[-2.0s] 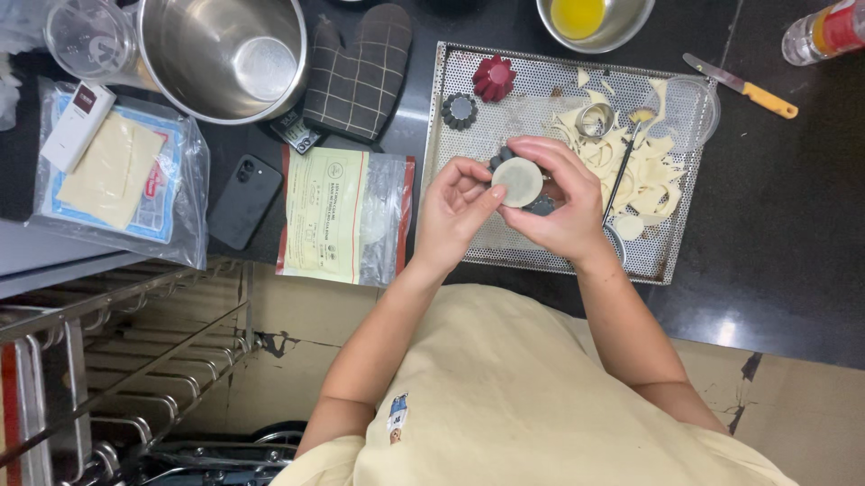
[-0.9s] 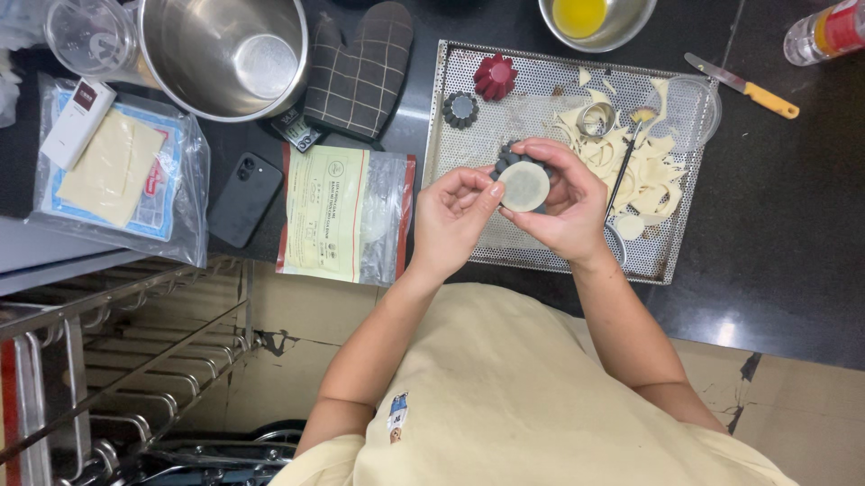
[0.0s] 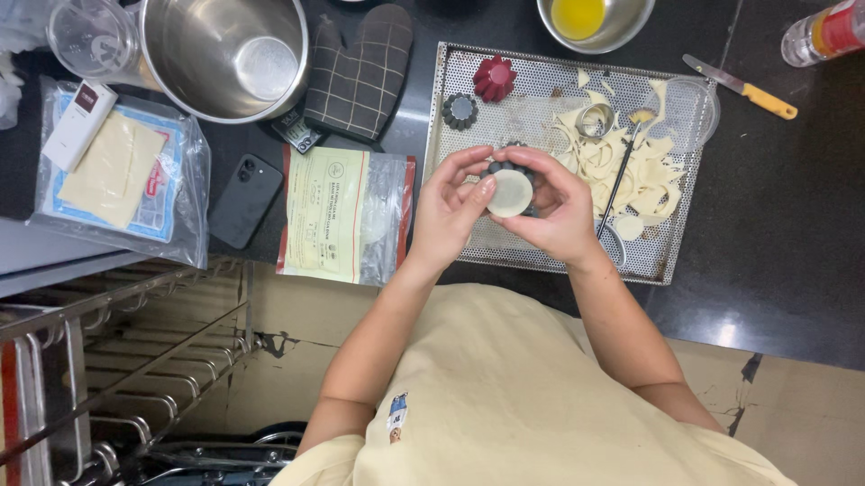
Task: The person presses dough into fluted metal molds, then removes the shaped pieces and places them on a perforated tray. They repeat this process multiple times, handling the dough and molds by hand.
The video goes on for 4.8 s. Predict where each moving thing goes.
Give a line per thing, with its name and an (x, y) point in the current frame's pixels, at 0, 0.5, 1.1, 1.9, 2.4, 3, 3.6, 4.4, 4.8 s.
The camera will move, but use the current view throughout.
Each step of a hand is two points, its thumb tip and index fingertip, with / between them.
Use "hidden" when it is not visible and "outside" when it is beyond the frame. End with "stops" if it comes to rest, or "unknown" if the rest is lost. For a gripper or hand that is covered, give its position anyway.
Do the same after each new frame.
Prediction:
dark fluted metal mold: (507, 186) (503, 180) (493, 188) (454, 182) (444, 177) (443, 170) (481, 174) (498, 203) hidden
dark fluted metal mold: (515, 149) (515, 149) (515, 149) (515, 159) (504, 175) (512, 178) (501, 187) (510, 197) (510, 247)
thin round dough disc: (508, 193) (503, 183) (495, 192) (451, 183) (441, 176) (442, 170) (490, 170) hidden hidden
left hand: (493, 187)/(488, 149) (497, 194)/(487, 143) (485, 192)/(479, 153) (451, 185)/(448, 160) (423, 170)/(434, 156) (416, 167)/(429, 146) (450, 174)/(472, 150) (516, 224)/(503, 178) (513, 272)/(503, 240)
right hand: (497, 218)/(509, 155) (509, 199)/(512, 140) (544, 155)/(534, 126) (521, 171)/(528, 138) (502, 193)/(502, 156) (527, 206)/(523, 196) (501, 202)/(500, 168) (518, 210)/(526, 168) (520, 262)/(526, 236)

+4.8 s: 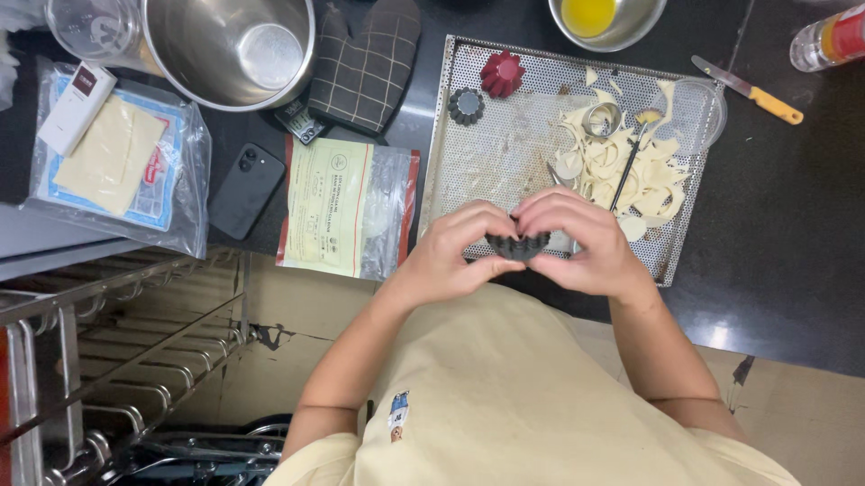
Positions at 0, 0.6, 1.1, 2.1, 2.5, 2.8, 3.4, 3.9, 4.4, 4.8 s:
dark fluted metal mold: (518, 244) (517, 266) (506, 251) (524, 133) stops
dark fluted metal mold: (542, 209) (542, 209) (542, 209) (535, 208) (531, 198) (559, 184) (512, 199) (536, 190) stops
dark fluted metal mold: (466, 105) (466, 105) (466, 105) (476, 117) (482, 137) (484, 168) (476, 173) (485, 159) stops
thin round dough disc: hidden hidden hidden hidden hidden hidden hidden (461, 230) (468, 223) (511, 196)
long black-handled pastry brush: (624, 175) (624, 175) (624, 175) (624, 175) (624, 175) (624, 175) (624, 175) (619, 188) (646, 187) (595, 207)
left hand: (517, 270)/(508, 238) (511, 286)/(506, 261) (505, 277)/(493, 254) (466, 137)/(469, 102) (452, 142)/(480, 133) (478, 180)/(482, 167) (466, 203)/(469, 174) (457, 235)/(460, 228) (461, 218)/(460, 208) (491, 197)/(487, 184)
right hand: (524, 260)/(531, 234) (516, 279)/(530, 262) (506, 269)/(512, 247) (530, 229)/(529, 193) (516, 218)/(520, 189) (579, 180)/(532, 180) (502, 217)/(512, 180) (622, 161)/(631, 154) (644, 183)/(637, 172) (547, 213)/(584, 198)

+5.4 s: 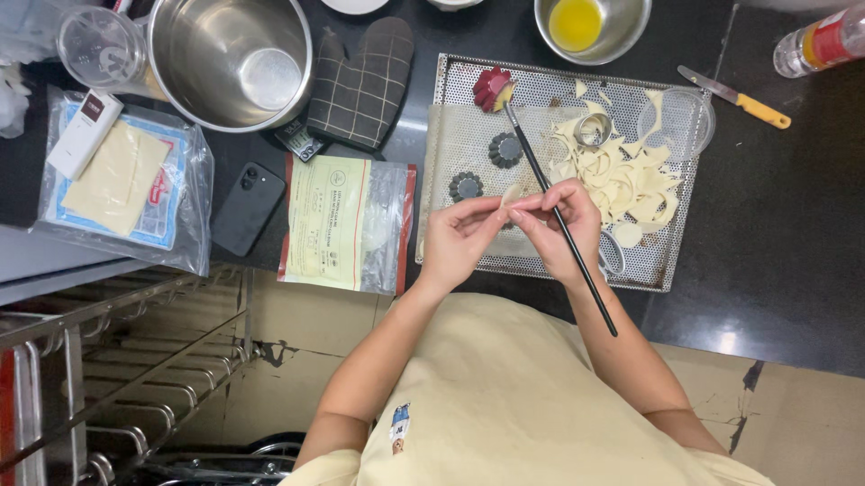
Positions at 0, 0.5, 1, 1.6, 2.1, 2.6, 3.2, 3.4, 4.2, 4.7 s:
thin round dough disc: (508, 200) (472, 204) (500, 225) (511, 196) (490, 197) (476, 198) stops
translucent round dough layer: (515, 197) (535, 189) (561, 172) stops
long black-handled pastry brush: (557, 213) (586, 200) (604, 163) (665, 72) (691, 92) (603, 211) (554, 223) (596, 217) (614, 210) (560, 230)
left hand: (502, 215)/(504, 201) (459, 208)/(459, 206) (504, 220)/(497, 224) (499, 208)/(495, 203) (528, 245)/(527, 243) (464, 200)/(459, 199) (458, 197)/(456, 196) (464, 196)/(459, 193) (468, 223)/(473, 200) (463, 200)/(459, 191)
right hand: (518, 213)/(546, 204) (551, 190)/(577, 179) (586, 153)/(574, 145) (652, 44)/(646, 37) (670, 69)/(664, 60) (583, 204)/(576, 200) (536, 220)/(531, 212) (568, 209)/(561, 203) (589, 199)/(583, 194) (539, 226)/(535, 219)

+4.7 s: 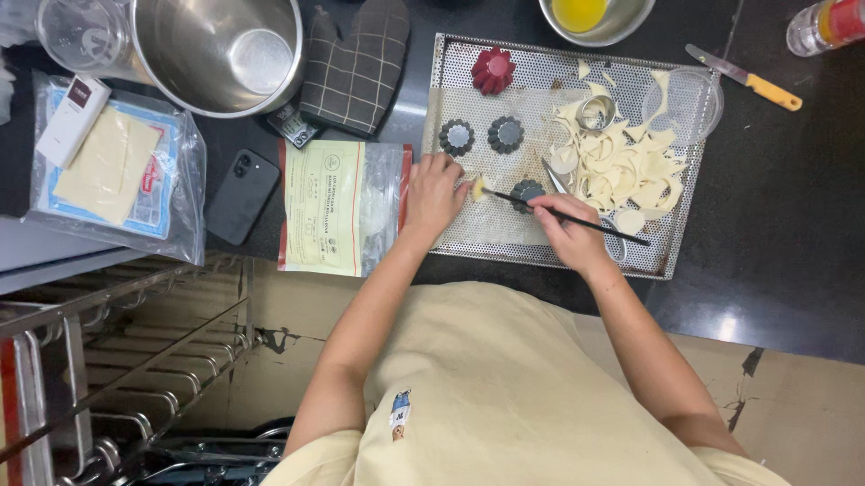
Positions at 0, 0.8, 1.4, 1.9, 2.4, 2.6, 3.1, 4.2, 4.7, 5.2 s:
dark fluted metal mold: (457, 136) (457, 136) (457, 136) (457, 136) (457, 136) (457, 136) (458, 145) (496, 165) (505, 175) (510, 177)
thin round dough disc: (480, 186) (480, 186) (480, 186) (480, 189) (472, 153) (462, 137) (458, 144) (500, 170) (513, 183) (518, 185)
long black-handled pastry brush: (561, 215) (538, 250) (550, 235) (660, 188) (646, 181) stops
left hand: (463, 185)/(459, 176) (453, 181)/(459, 177) (453, 181)/(460, 176) (475, 190)/(469, 182) (468, 154)/(468, 148) (460, 135)/(458, 126) (454, 148)/(448, 130) (495, 173)/(498, 155) (497, 180)/(504, 166) (481, 168)/(501, 163)
right hand: (540, 211)/(536, 203) (525, 243)/(522, 235) (524, 232)/(519, 225) (647, 180)/(639, 173) (523, 223)/(531, 183) (516, 216)/(523, 178) (452, 173)/(470, 116) (507, 172)/(515, 121) (505, 179)/(509, 151) (505, 195)/(513, 152)

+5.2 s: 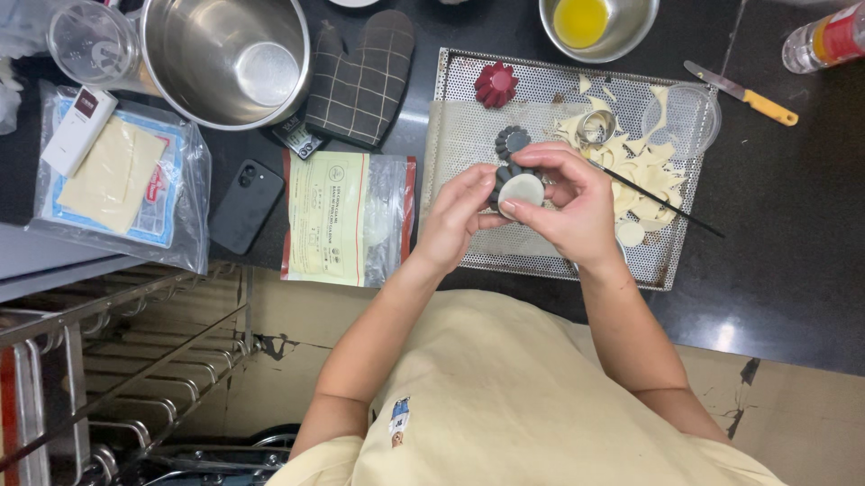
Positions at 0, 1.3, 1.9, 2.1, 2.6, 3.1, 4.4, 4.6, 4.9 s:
dark fluted metal mold: (515, 189) (504, 185) (504, 187) (508, 189) (512, 193) (512, 190) (495, 173) (497, 175) (452, 171)
thin round dough disc: (522, 196) (511, 188) (510, 192) (515, 193) (518, 197) (517, 194) (495, 175) (498, 176) (455, 164)
left hand: (485, 179)/(505, 173) (506, 186)/(508, 173) (503, 188)/(506, 174) (475, 174)/(500, 172) (490, 180)/(506, 182) (489, 181)/(504, 181) (506, 192)/(492, 161) (474, 170)/(485, 165) (420, 169)/(436, 161)
right hand: (509, 205)/(517, 163) (516, 201)/(517, 160) (520, 197)/(513, 162) (512, 203)/(518, 166) (511, 191)/(516, 165) (504, 209)/(512, 163) (548, 249)/(571, 210) (516, 234)/(537, 191) (517, 215)/(530, 182)

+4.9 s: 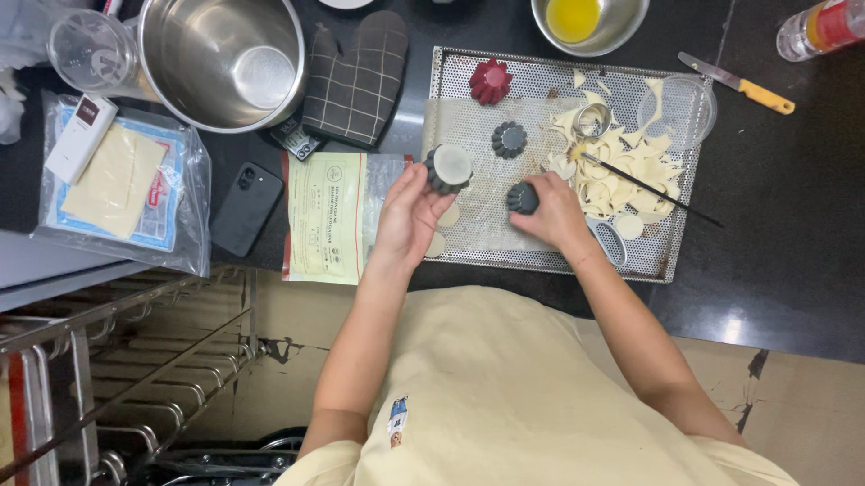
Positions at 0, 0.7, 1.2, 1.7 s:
dark fluted metal mold: (522, 198) (584, 184) (515, 198) (519, 197)
dark fluted metal mold: (449, 170) (479, 188) (448, 183) (446, 177)
thin round dough disc: (453, 163) (493, 187) (460, 179) (457, 172)
left hand: (418, 170)/(433, 162) (472, 205)/(466, 167) (450, 198)/(441, 166) (450, 193)/(438, 160)
right hand: (517, 214)/(528, 181) (581, 207)/(589, 151) (510, 218)/(510, 181) (503, 164)/(502, 132)

